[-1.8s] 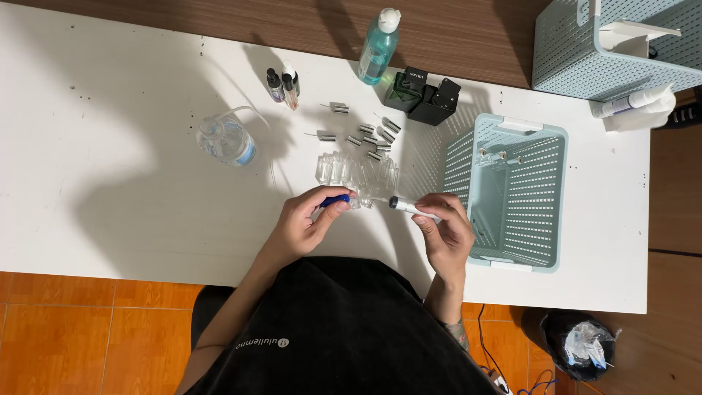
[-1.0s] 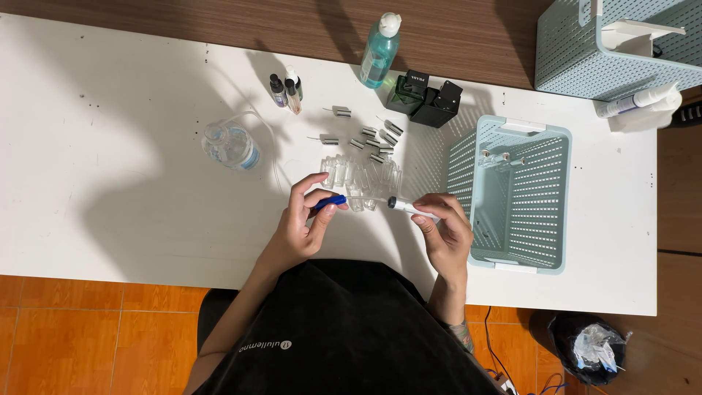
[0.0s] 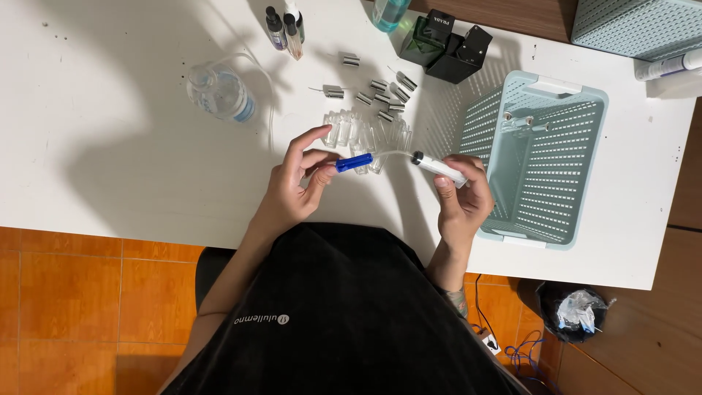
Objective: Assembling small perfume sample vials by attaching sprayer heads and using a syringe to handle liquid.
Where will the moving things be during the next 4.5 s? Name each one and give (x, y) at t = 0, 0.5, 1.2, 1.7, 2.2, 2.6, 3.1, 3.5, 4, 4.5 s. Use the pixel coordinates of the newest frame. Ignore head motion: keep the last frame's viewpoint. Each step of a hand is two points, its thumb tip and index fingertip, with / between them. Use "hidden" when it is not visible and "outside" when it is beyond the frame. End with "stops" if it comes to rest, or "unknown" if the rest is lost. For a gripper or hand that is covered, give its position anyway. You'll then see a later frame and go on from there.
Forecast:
clear plastic syringe: (439, 168) (429, 169) (371, 179) (335, 180) (342, 177) (334, 180) (339, 183) (343, 183) stops
clear tubing with blue clamp: (353, 162) (350, 153) (285, 161) (266, 134) (281, 128) (279, 123) (279, 120) stops
left hand: (332, 168)/(324, 127) (334, 177)/(318, 142) (360, 181)/(376, 171) (319, 181)/(342, 169) (321, 167)/(346, 166) (312, 163)/(340, 164) (309, 161)/(335, 162) (310, 160)/(336, 161) stops
right hand: (438, 172)/(448, 162) (428, 174)/(443, 156) (395, 193)/(404, 177) (357, 202)/(355, 205) (361, 198)/(370, 204) (353, 202)/(364, 207) (358, 204)/(368, 210) (363, 207)/(372, 213) (367, 211)/(376, 216) (369, 214)/(379, 220)

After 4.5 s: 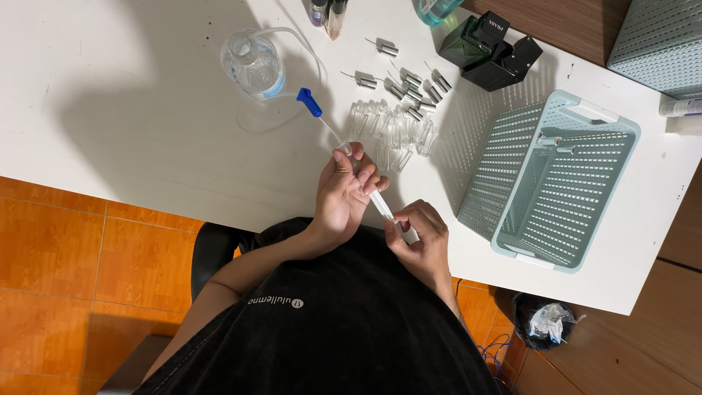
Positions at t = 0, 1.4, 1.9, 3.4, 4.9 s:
clear plastic syringe: (367, 184) (425, 166) (488, 165) (497, 197) (474, 176)
clear tubing with blue clamp: (309, 103) (312, 160) (380, 161) (381, 201) (415, 172)
left hand: (335, 151)/(360, 155) (378, 166)/(388, 155) (419, 226)/(432, 212) (401, 195)/(409, 207) (408, 184)/(413, 164)
right hand: (387, 219)/(395, 225) (421, 202)/(449, 168) (480, 168)/(484, 140) (477, 172)/(478, 150) (448, 157)/(446, 153)

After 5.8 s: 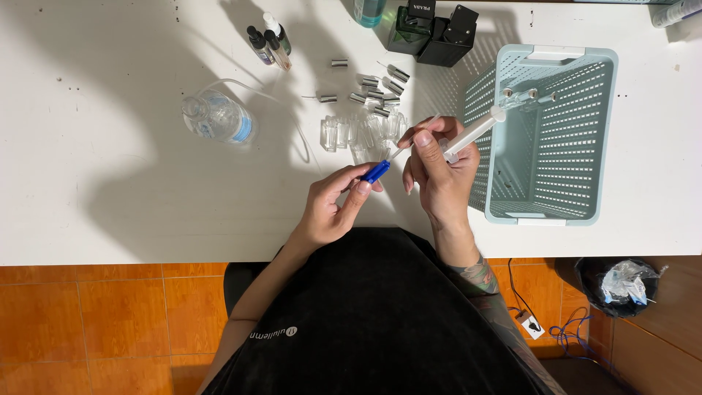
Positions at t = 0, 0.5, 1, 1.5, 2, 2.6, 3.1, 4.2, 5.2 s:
clear plastic syringe: (452, 147) (436, 163) (424, 174) (429, 177) (433, 164) (442, 158) (440, 174) (434, 175) (459, 206)
clear tubing with blue clamp: (375, 172) (363, 181) (353, 188) (349, 190) (240, 179) (273, 163) (271, 172) stops
small clear glass vial: (327, 133) (327, 133) (327, 133) (327, 133) (327, 133) (327, 133) (327, 133) (321, 152) (361, 165)
left hand: (366, 182)/(378, 166) (362, 180)/(362, 177) (366, 192)/(350, 192) (349, 187)/(362, 178) (248, 182)/(241, 165) (287, 167)/(272, 153) (345, 166)/(330, 154) (329, 161)/(319, 140) (374, 174)/(366, 152)
right hand: (421, 132)/(420, 131) (400, 149)/(402, 149) (385, 162)/(391, 160) (392, 165)/(395, 159) (412, 154)/(415, 129) (425, 158)/(427, 132) (422, 176)/(424, 161) (419, 243)/(437, 164) (537, 294)/(454, 205)

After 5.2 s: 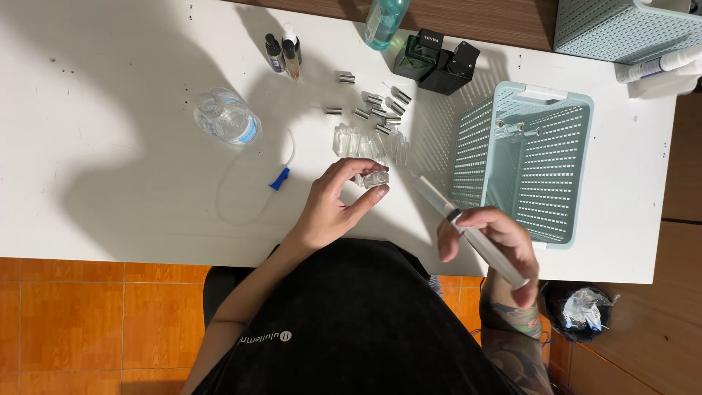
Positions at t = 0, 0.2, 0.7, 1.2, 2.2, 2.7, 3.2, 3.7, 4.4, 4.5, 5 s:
clear plastic syringe: (463, 225) (474, 220) (489, 206) (487, 203) (468, 188) (466, 187) (466, 189) stops
small clear glass vial: (373, 179) (375, 178) (381, 183) (379, 181) (380, 177) (382, 177) (383, 180) stops
right hand: (533, 309)/(457, 223) (558, 291)/(471, 219) (597, 257)/(490, 205) (593, 241)/(488, 199) (560, 205)/(460, 183) (555, 203)/(457, 183) (554, 205)/(457, 183) (551, 207)/(456, 186) (551, 212)/(455, 181) (548, 215)/(455, 185) (541, 215)/(456, 187)

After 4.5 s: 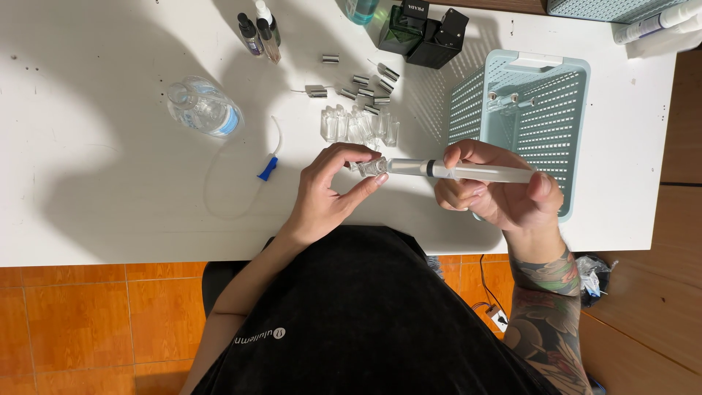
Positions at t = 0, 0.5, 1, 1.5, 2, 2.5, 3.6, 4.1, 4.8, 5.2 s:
clear plastic syringe: (454, 170) (453, 170) (451, 169) (450, 169) (448, 170) (447, 171) (270, 78) (183, 69) (173, 76) (171, 84)
small clear glass vial: (372, 167) (374, 167) (375, 167) (374, 168) (373, 168) (372, 169) (325, 163) (325, 168) (324, 169) (319, 166)
left hand: (383, 178)/(373, 158) (386, 178)/(373, 158) (386, 178)/(375, 158) (386, 178)/(375, 158) (385, 180)/(374, 158) (384, 180)/(372, 159) (335, 172)/(328, 155) (333, 177)/(325, 161) (335, 179)/(324, 159) (329, 178)/(316, 158)
right hand: (544, 190)/(445, 164) (536, 191)/(447, 166) (527, 186)/(446, 164) (522, 184)/(446, 164) (518, 182)/(447, 164) (514, 179)/(447, 165) (284, 64)/(245, 80) (160, 51)/(159, 72) (144, 68)/(155, 83) (152, 86)/(147, 83)

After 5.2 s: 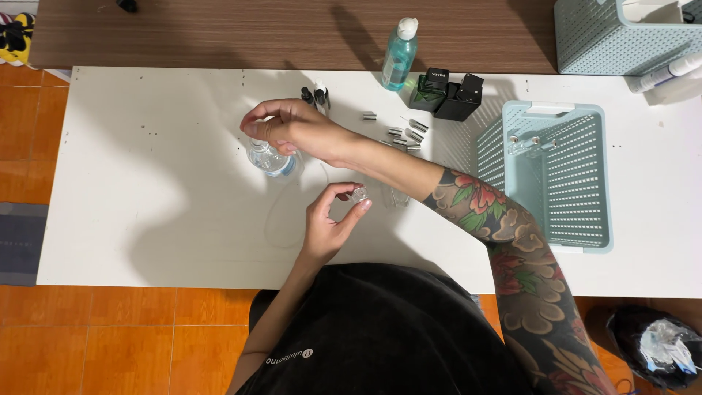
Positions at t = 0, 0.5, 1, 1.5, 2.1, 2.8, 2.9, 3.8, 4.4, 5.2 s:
clear plastic syringe: (254, 132) (270, 131) (411, 202) (456, 210) stops
right hand: (247, 129)/(242, 130) (285, 171)/(273, 149) (411, 242)/(419, 212) (449, 230)/(458, 212) (495, 229)/(510, 227) (500, 236)/(536, 197) (499, 246)/(521, 195) (506, 147)/(509, 142) (528, 156)/(521, 146) (582, 153)/(566, 140)

